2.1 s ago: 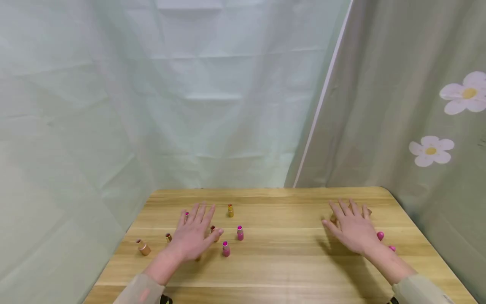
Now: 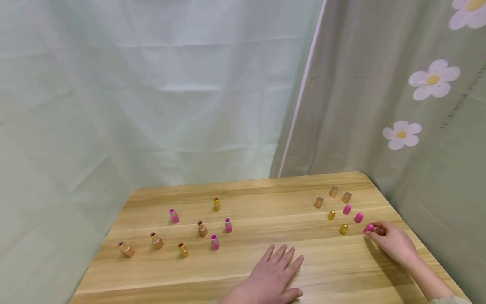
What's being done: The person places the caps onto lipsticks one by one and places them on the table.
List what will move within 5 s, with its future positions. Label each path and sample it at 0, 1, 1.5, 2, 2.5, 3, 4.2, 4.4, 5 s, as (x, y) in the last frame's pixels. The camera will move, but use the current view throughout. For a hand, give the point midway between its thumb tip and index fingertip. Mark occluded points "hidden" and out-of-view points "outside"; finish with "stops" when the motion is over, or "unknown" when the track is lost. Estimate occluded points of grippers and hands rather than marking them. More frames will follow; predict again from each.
pink lipstick cap: (369, 228) (374, 221) (344, 216) (306, 218) (301, 217) (299, 218) (294, 214) (289, 212) (276, 221)
pink lipstick tube: (215, 242) (215, 242) (215, 242) (215, 242) (215, 242) (215, 240) (247, 227) (248, 224) (253, 227)
left hand: (295, 275) (280, 266) (225, 246) (207, 243) (204, 243) (208, 244) (241, 230) (241, 229) (245, 231)
right hand: (361, 228) (364, 223) (334, 218) (297, 219) (292, 218) (289, 218) (284, 215) (280, 213) (267, 223)

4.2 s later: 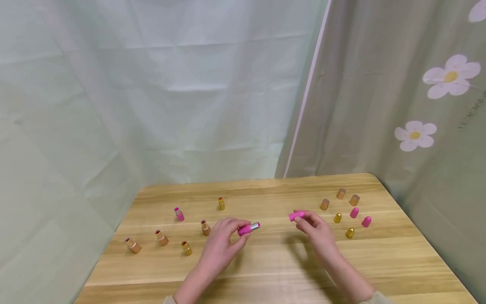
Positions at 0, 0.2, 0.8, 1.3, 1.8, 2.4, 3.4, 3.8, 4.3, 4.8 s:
pink lipstick cap: (296, 216) (291, 215) (278, 223) (275, 227) (270, 231) (271, 232) (274, 226) (273, 225) (289, 202) (289, 193)
pink lipstick tube: (248, 228) (249, 226) (254, 228) (254, 228) (255, 231) (256, 233) (262, 231) (265, 233) (287, 209) (288, 198)
left hand: (242, 231) (242, 230) (247, 232) (247, 232) (250, 235) (252, 236) (254, 235) (256, 235) (260, 252) (261, 264)
right hand: (287, 217) (283, 215) (269, 224) (266, 229) (262, 232) (261, 233) (262, 231) (258, 232) (278, 209) (280, 198)

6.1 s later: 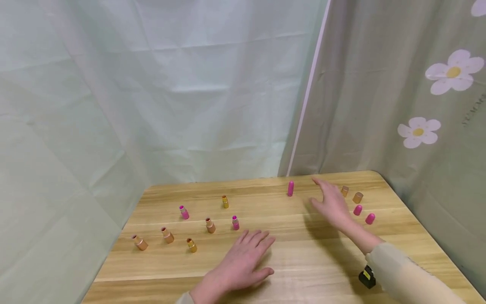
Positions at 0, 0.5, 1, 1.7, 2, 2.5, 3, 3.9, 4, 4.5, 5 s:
pink lipstick cap: (371, 219) (371, 219) (371, 219) (371, 218) (373, 214) (362, 207) (328, 213) (303, 216) stops
left hand: (266, 254) (282, 247) (297, 245) (299, 257) (298, 257) (289, 250) (269, 243) (223, 225) (222, 225) (227, 226) (230, 227)
right hand: (304, 189) (343, 192) (363, 211) (363, 219) (364, 216) (353, 208) (318, 215) (294, 217) stops

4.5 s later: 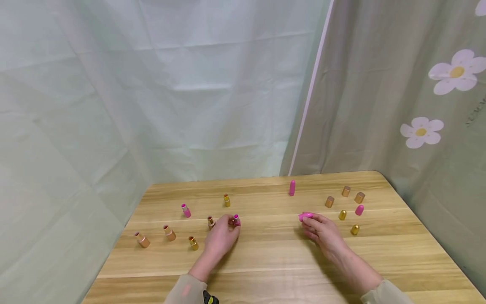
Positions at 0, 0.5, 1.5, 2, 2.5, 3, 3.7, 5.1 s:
pink lipstick cap: (305, 216) (305, 217) (302, 221) (298, 222) (288, 224) (283, 227) (279, 228) (280, 229)
pink lipstick tube: (236, 220) (238, 220) (252, 228) (257, 227) (263, 227) stops
left hand: (229, 225) (231, 225) (244, 232) (247, 231) (255, 230) (258, 231) stops
right hand: (295, 217) (295, 218) (292, 221) (289, 223) (279, 225) (274, 229) (270, 230) (270, 230)

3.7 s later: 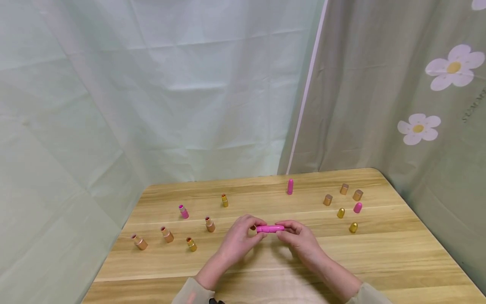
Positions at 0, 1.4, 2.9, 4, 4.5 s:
pink lipstick cap: (277, 228) (278, 228) (273, 225) (272, 228) (278, 212)
pink lipstick tube: (264, 229) (264, 229) (268, 233) (270, 234) (278, 219)
left hand: (258, 231) (258, 232) (261, 236) (264, 235) (270, 220)
right hand: (268, 230) (269, 230) (264, 228) (285, 226) (302, 225)

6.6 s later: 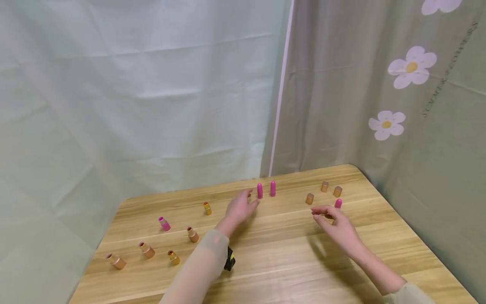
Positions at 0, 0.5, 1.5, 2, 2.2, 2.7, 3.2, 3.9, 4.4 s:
pink lipstick cap: (338, 203) (338, 203) (338, 203) (339, 202) (338, 202) (340, 198) (322, 197) (289, 214) (290, 216)
left hand: (248, 194) (250, 202) (281, 246) (284, 260) (283, 261) (282, 263) (273, 257) (258, 248) (242, 240)
right hand: (306, 213) (338, 192) (333, 202) (331, 205) (331, 205) (332, 200) (313, 199) (280, 215) (280, 216)

